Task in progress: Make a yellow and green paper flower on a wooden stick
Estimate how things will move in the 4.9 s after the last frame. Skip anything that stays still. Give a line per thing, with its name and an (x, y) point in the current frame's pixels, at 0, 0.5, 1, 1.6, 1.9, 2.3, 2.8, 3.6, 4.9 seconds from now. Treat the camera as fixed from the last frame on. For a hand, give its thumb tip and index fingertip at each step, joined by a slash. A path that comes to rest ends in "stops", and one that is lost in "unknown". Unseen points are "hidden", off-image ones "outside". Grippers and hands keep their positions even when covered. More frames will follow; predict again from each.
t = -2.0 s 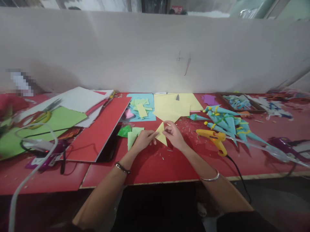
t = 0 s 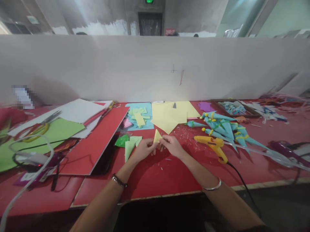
small folded yellow paper petal: (157, 137) (154, 142) (154, 140) (154, 138) (159, 131) (161, 133) stops
yellow paper sheet: (168, 118) (168, 118) (168, 118) (168, 118) (168, 118) (168, 118) (168, 118) (167, 120) (171, 164)
left hand: (159, 143)/(157, 150) (155, 137)/(154, 144) (151, 132)/(150, 141) (148, 131)/(149, 138) (145, 133)/(145, 128) (143, 142)/(139, 136) (139, 139)/(145, 133) (148, 142)/(153, 140) (163, 177)/(167, 155)
right hand: (159, 139)/(160, 145) (155, 143)/(156, 151) (154, 146)/(156, 150) (156, 144)/(160, 147) (159, 136)/(158, 143) (158, 141)/(156, 146) (172, 129)/(169, 123) (170, 124)/(171, 121) (184, 173)/(181, 176)

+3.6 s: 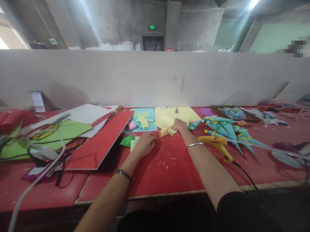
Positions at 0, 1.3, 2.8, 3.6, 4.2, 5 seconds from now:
yellow paper sheet: (170, 122) (176, 161) (172, 160) stops
left hand: (152, 142)/(157, 140) (169, 175)/(171, 154) unknown
right hand: (173, 126)/(174, 123) (190, 170)/(186, 175) (170, 153)/(175, 157) stops

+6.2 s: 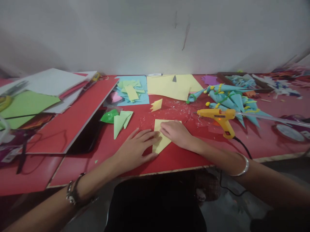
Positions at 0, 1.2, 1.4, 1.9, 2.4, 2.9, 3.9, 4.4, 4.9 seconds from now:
yellow paper sheet: (163, 135) (166, 134) (166, 135) (167, 139) (159, 139) (163, 153) (165, 142) stops
left hand: (157, 154)/(162, 138) (154, 160)/(162, 138) unknown
right hand: (160, 129)/(164, 133) (184, 144)/(179, 137) (189, 138)/(184, 131) (177, 140)/(172, 131) (175, 153)/(169, 134) (179, 155)/(169, 154) (168, 148)/(173, 149) (167, 146)/(173, 147) (168, 146)/(168, 138)

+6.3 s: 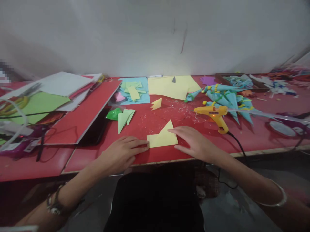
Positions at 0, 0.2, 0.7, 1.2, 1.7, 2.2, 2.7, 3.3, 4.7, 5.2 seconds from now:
yellow paper sheet: (163, 137) (163, 137) (169, 140) (174, 141) (172, 142) (170, 142) (170, 142) (170, 143) (160, 134) (157, 132)
yellow paper strip: hidden hidden hidden hidden hidden (178, 136) (187, 137) (197, 140) (131, 89) (133, 89)
left hand: (134, 152)/(149, 149) (139, 149)/(149, 142) (158, 142)/(159, 142) (164, 141)/(164, 132) (164, 141)/(164, 131) (165, 140)/(166, 130) (165, 140)/(165, 129) (164, 141)/(165, 130) (134, 100)/(130, 87) (143, 139)/(160, 136)
right hand: (176, 145)/(168, 132) (171, 141)/(162, 133) (174, 127)/(166, 134) (171, 129)/(169, 128) (175, 131)/(171, 131) (178, 136)/(175, 134) (187, 137)/(184, 136) (197, 138)/(193, 139) (166, 136)/(163, 128) (165, 136)/(161, 135)

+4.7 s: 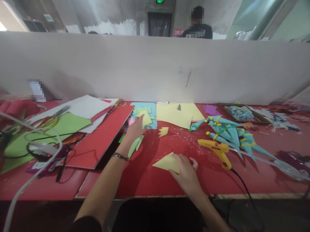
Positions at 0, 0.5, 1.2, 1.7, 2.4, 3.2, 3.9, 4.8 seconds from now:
yellow paper sheet: (168, 164) (166, 162) (167, 178) (164, 168) stops
left hand: (146, 127)/(144, 115) (153, 169)/(168, 166) (160, 188)/(166, 180) (157, 176)/(156, 175) (155, 168)/(152, 173) (150, 173)/(159, 169) (151, 174)/(160, 168) (147, 174)/(157, 163)
right hand: (173, 166)/(171, 158) (174, 167)/(170, 166) (179, 183)/(172, 181) (175, 170)/(178, 178) (175, 166)/(179, 175) (175, 167)/(178, 172) (172, 181)/(161, 177) (200, 185)/(187, 177)

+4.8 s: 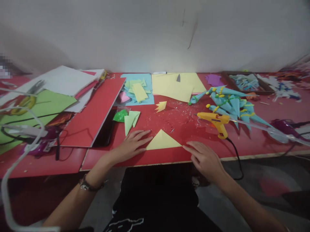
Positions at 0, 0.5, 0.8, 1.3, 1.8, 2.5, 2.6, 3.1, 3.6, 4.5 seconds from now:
yellow paper sheet: (162, 141) (159, 141) (159, 142) (167, 145) (159, 135) (162, 143) (162, 144) (160, 145) (156, 140) (157, 134)
left hand: (145, 148)/(154, 137) (144, 148)/(153, 140) (146, 148)/(154, 136) (152, 143)/(158, 142) (146, 140)/(144, 142) (158, 145)/(147, 124) (158, 146)/(151, 126) (146, 147)/(149, 130) (153, 142)/(152, 130) (155, 140)/(155, 147)
right hand: (193, 153)/(183, 147) (159, 145)/(161, 130) (164, 139)/(163, 139) (178, 138)/(177, 139) (170, 139)/(171, 141) (167, 141)/(167, 141) (166, 143)/(165, 141) (168, 144)/(170, 147) (167, 143)/(167, 136) (164, 140)/(164, 137)

